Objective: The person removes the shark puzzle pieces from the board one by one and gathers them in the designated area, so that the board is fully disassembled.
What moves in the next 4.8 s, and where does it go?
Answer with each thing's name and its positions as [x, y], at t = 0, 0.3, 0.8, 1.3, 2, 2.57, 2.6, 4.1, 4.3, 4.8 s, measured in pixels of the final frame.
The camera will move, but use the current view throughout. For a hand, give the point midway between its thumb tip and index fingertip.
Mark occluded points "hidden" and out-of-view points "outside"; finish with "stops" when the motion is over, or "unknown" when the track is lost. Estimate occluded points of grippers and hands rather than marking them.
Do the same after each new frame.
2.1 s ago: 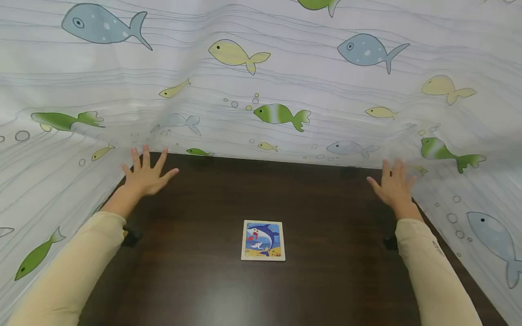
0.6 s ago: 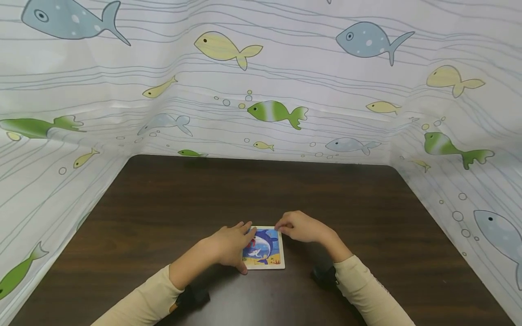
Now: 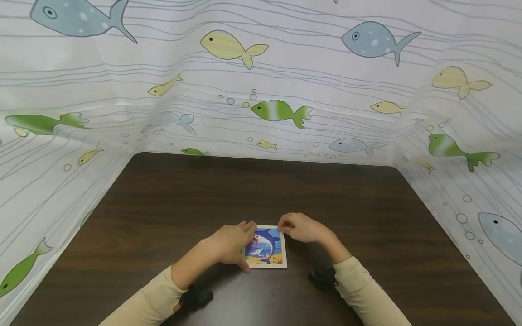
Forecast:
left hand: [250, 250] [250, 250] [250, 249] [256, 253] [256, 253] [257, 257] stops

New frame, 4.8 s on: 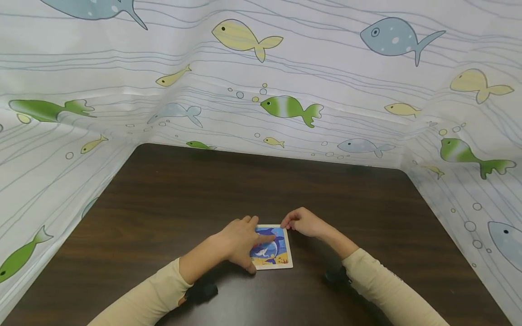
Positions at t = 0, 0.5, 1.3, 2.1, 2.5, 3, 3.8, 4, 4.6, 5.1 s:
light blue corner puzzle piece: [279, 233] [279, 233] [279, 232] [280, 231] [281, 230] [279, 230] [310, 227] [309, 227] [308, 228] hidden
right hand: [283, 228] [282, 228] [278, 230] [279, 231] [280, 230] [279, 228] [310, 225] [311, 225] [310, 224] [289, 227]

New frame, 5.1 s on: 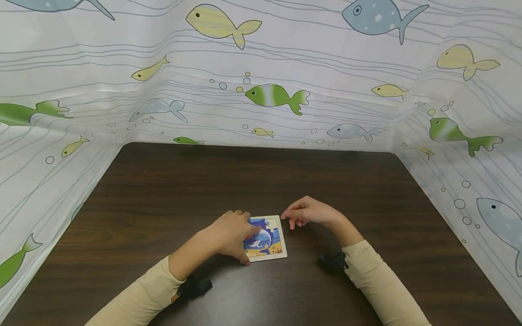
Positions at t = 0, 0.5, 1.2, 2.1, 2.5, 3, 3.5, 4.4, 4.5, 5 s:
dark blue shark fin puzzle piece: [260, 224] [260, 224] [266, 226] [265, 225] [270, 221] [296, 213] [319, 215] stops
right hand: [281, 218] [272, 225] [269, 225] [267, 228] [272, 223] [301, 214] [326, 215] [328, 219] [327, 218] [287, 217]

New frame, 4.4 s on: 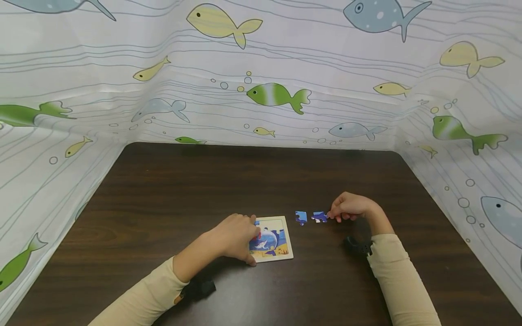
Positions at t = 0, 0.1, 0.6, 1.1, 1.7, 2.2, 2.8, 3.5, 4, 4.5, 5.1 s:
blue and white shark nose puzzle piece: hidden hidden [256, 223] [256, 223] [254, 222] [255, 224] [254, 223] [256, 224] [302, 203] [340, 212] [342, 215]
right hand: [330, 219] [329, 218] [289, 217] [261, 222] [260, 218] [260, 219] [255, 225] [258, 223] [305, 204] [344, 209] [342, 212]

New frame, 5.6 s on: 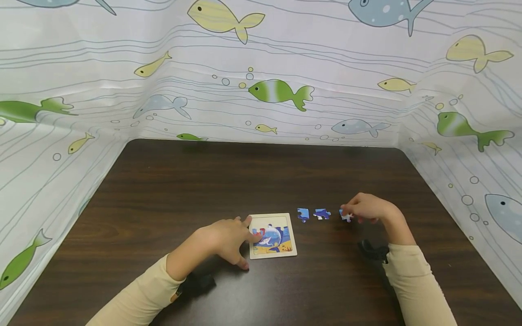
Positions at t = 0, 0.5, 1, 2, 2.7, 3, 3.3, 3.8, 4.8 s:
left hand: [251, 255] [251, 255] [253, 255] [262, 264] [262, 265] [262, 265] [262, 266] [262, 266] [262, 271]
right hand: [339, 214] [341, 211] [328, 207] [286, 231] [284, 232] [284, 232] [284, 236] stops

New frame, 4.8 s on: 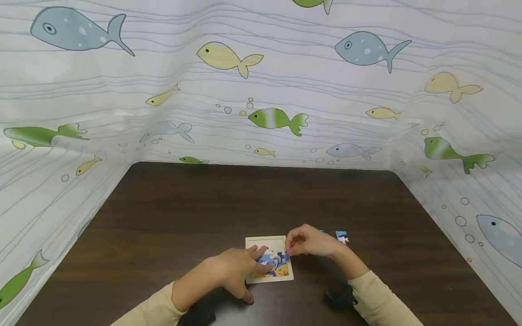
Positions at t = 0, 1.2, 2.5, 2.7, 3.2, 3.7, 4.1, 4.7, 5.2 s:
blue puzzle piece with dark stripe: [282, 258] [353, 258] stops
white and blue shark belly puzzle piece: [269, 257] [269, 257] [269, 257] [269, 257] [270, 257] [271, 255] [280, 247] [324, 253] [326, 257]
right hand: [285, 255] [356, 250] [271, 255] [270, 256] [269, 252] [268, 253] [278, 246] [323, 250] [328, 252]

